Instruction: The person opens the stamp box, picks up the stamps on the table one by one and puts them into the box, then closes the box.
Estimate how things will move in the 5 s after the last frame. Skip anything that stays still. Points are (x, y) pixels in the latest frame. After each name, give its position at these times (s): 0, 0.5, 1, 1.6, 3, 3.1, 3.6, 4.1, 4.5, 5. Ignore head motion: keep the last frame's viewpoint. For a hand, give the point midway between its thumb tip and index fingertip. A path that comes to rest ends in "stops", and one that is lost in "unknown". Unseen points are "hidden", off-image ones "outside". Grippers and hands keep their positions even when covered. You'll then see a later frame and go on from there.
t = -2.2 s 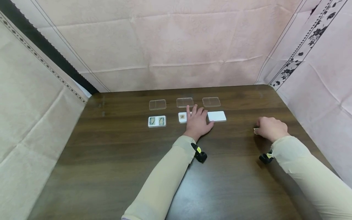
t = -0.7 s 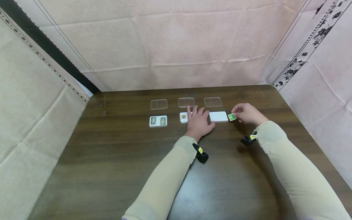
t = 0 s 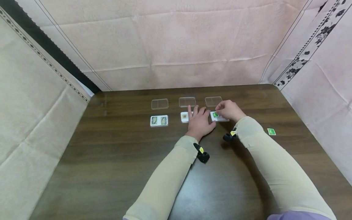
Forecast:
green stamp: (271, 131) (271, 131) (271, 131) hidden (271, 131) (271, 132) (269, 130) (252, 124) (238, 117) (226, 115)
right hand: (215, 111) (214, 112) (214, 113) (223, 111) (270, 131) (270, 131) (269, 130) (252, 122) (237, 115) (225, 113)

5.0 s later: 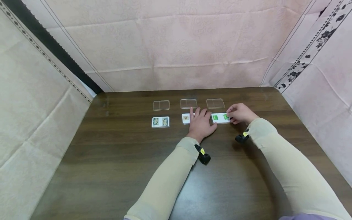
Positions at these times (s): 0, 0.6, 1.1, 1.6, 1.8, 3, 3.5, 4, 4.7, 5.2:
clear plastic lid: (216, 103) (216, 103) (216, 103) (216, 103) (216, 104) (215, 104) (220, 108) (221, 113) (220, 117) (221, 118)
right hand: (226, 115) (225, 115) (225, 112) (220, 103) (220, 103) (219, 105) (225, 108) (226, 114) (224, 118) (224, 117)

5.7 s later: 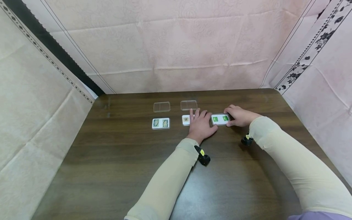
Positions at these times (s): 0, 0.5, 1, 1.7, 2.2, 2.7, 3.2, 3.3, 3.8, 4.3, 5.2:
left hand: (213, 119) (213, 119) (214, 119) (213, 119) (213, 118) (207, 117) (187, 118) (185, 119) stops
right hand: (224, 119) (224, 119) (224, 119) (224, 119) (223, 117) (219, 111) (214, 109) (212, 108) (196, 105) (192, 105) (196, 108)

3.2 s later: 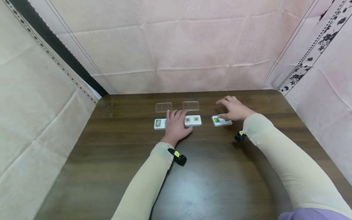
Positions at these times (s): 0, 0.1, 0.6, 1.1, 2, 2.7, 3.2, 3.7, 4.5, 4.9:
clear plastic lid: (191, 106) (191, 106) (191, 106) (191, 106) (193, 109) (196, 109) (196, 113) (192, 119) stops
right hand: (216, 110) (214, 109) (198, 106) (194, 106) (198, 109) (201, 110) (201, 115) (198, 119) stops

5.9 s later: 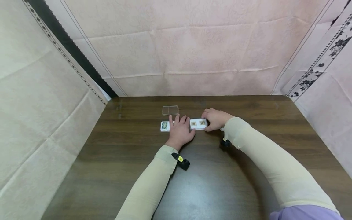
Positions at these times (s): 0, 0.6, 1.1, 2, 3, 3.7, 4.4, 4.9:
clear plastic lid: (171, 111) (171, 111) (171, 111) (170, 111) (171, 114) (172, 120) (169, 125) (169, 126)
left hand: (191, 123) (178, 122) (163, 125) stops
right hand: (202, 125) (199, 121) (193, 118) (173, 110) (177, 117) (177, 122) (173, 126) (173, 126)

